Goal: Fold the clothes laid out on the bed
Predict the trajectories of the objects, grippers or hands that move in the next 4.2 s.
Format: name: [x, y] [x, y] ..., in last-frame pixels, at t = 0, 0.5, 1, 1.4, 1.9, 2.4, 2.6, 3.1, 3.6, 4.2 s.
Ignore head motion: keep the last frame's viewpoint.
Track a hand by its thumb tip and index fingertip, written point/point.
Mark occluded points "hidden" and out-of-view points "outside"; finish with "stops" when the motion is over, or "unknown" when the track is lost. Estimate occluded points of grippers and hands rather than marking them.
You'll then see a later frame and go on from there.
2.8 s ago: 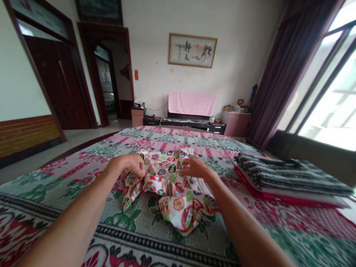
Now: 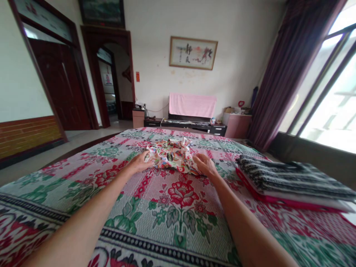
white garment with colorful print: [171, 156] [173, 154] [176, 156] [174, 154] [169, 154] [165, 161] [167, 161] stops
right hand: [194, 157]/[194, 160] [198, 157]/[197, 159] [214, 159]/[216, 156] [194, 165]/[197, 161] [198, 159]/[196, 163] [189, 158]/[186, 158] [186, 161]/[182, 160] [208, 164]/[205, 162] [196, 170]/[195, 168] [189, 181]/[186, 178]

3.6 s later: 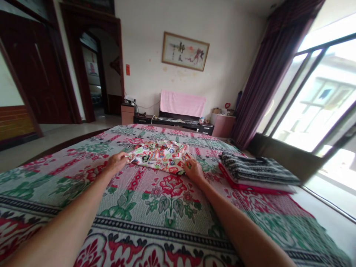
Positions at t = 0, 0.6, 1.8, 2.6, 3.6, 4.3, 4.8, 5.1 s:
white garment with colorful print: [159, 156] [160, 157] [160, 158] [165, 162] [166, 136] [159, 147] [159, 149] [159, 152]
right hand: [185, 164]/[184, 163] [178, 174]/[176, 172] [192, 172]/[189, 173] [196, 166]/[197, 171] unknown

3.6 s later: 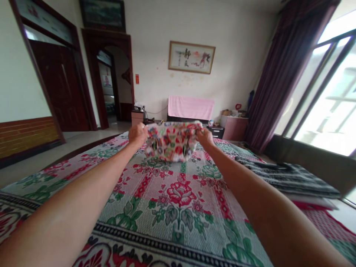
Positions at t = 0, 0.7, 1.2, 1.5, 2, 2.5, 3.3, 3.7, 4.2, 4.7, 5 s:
white garment with colorful print: [172, 140] [166, 152] [166, 154] [166, 157] stops
left hand: [149, 132]/[146, 133] [135, 159]/[138, 157] [132, 160]/[135, 160] [134, 161]/[134, 163] [134, 161]/[134, 163] [133, 162]/[135, 159] [144, 165]/[143, 165] stops

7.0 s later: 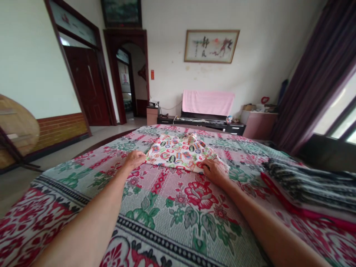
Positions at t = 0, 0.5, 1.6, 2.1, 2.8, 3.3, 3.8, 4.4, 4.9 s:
white garment with colorful print: [180, 154] [181, 153] [180, 153] [181, 152] [183, 153] [185, 153] [185, 154] [186, 158] [184, 160]
left hand: [144, 157]/[145, 159] [148, 153]/[148, 153] [145, 156]/[150, 157] [146, 153]/[151, 153] [147, 156]/[150, 155] [149, 160]/[154, 160] unknown
right hand: [205, 165]/[201, 166] [206, 161]/[203, 159] [206, 156]/[205, 157] [211, 148]/[211, 147] [220, 154]/[216, 152] [226, 164]/[225, 169] [227, 163]/[225, 162] [234, 173]/[231, 176] [221, 164]/[220, 167]

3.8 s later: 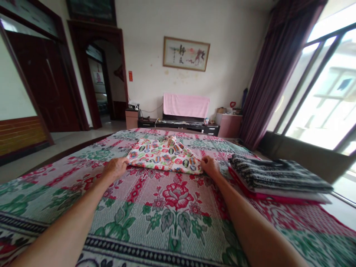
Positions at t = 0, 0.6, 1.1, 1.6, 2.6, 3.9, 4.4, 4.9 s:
white garment with colorful print: [164, 156] [164, 161] [163, 163] [160, 164] stops
right hand: [202, 161]/[201, 161] [207, 171]/[205, 174] [197, 163]/[197, 166] [196, 164]/[197, 168] [196, 155]/[195, 159] [210, 182]/[209, 182] [196, 164]/[197, 169] [193, 159]/[194, 163]

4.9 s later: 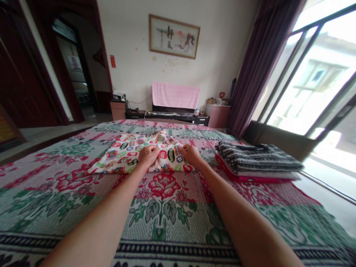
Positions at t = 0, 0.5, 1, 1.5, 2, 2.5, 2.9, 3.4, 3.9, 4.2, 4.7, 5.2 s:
left hand: [157, 148]/[158, 151] [166, 156]/[166, 156] [168, 160]/[166, 157] [145, 158]/[145, 159] [98, 165]/[102, 165] [100, 157]/[102, 156] [95, 162]/[101, 156] [98, 159]/[106, 158] [100, 160]/[103, 157] [95, 164]/[99, 164] [91, 164]/[101, 163] [88, 165]/[95, 167]
right hand: [181, 148]/[182, 152] [187, 161]/[190, 165] [189, 162]/[190, 165] [183, 158]/[180, 159] [174, 157]/[170, 157] [161, 156]/[154, 155] [163, 153]/[160, 154] [165, 149]/[163, 149] [165, 151]/[163, 150] [157, 153]/[157, 155] [157, 163]/[153, 165] [158, 170]/[154, 171]

